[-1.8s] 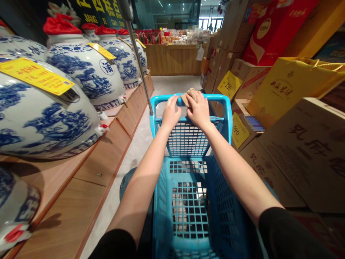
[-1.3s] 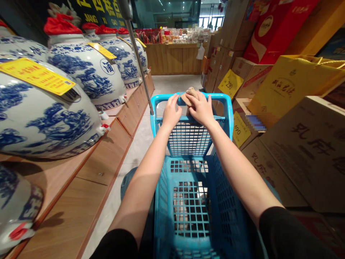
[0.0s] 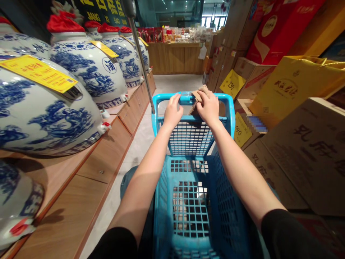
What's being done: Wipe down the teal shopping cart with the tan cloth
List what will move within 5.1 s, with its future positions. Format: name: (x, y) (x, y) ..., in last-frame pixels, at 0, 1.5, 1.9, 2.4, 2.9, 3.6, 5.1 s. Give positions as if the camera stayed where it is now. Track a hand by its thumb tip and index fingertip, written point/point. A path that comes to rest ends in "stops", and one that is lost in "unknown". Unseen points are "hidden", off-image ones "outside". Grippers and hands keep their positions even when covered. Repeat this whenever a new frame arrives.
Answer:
tan cloth: (199, 94) (192, 95) (193, 95) (197, 95) (199, 94) (194, 95) (192, 94)

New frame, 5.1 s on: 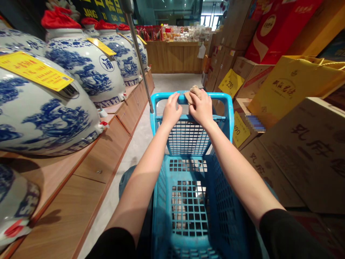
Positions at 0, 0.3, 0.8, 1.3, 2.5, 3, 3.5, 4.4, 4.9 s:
tan cloth: (191, 94) (198, 94) (194, 94) (190, 95) (192, 94) (188, 95) (193, 95) (196, 94) (200, 94)

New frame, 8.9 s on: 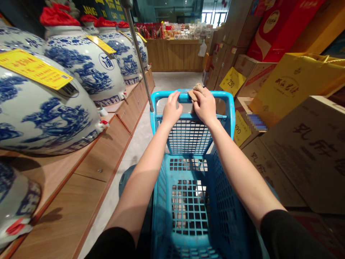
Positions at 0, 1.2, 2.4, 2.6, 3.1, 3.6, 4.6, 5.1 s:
tan cloth: (195, 93) (199, 93) (201, 92) (195, 92) (193, 93) (195, 93) (202, 92) (198, 92)

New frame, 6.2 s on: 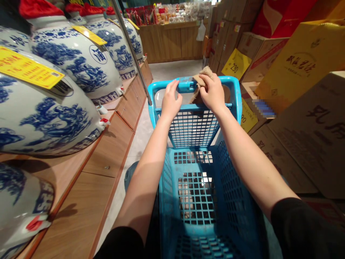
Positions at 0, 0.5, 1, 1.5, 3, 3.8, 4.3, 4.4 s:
tan cloth: (201, 79) (202, 79) (201, 80) (194, 80) (200, 79) (195, 79) (190, 79) (190, 81)
left hand: (179, 95)/(184, 80) (180, 94)/(184, 80) (179, 94)/(183, 80) (179, 94)/(183, 80) (179, 94)/(182, 80) (195, 98)/(195, 82) (193, 93)/(191, 79) (195, 89)/(193, 78)
right hand: (198, 88)/(194, 77) (198, 88)/(194, 77) (198, 89)/(194, 78) (193, 91)/(190, 80) (196, 89)/(193, 78) (197, 77)/(204, 56) (184, 85)/(192, 55) (190, 83)/(195, 58)

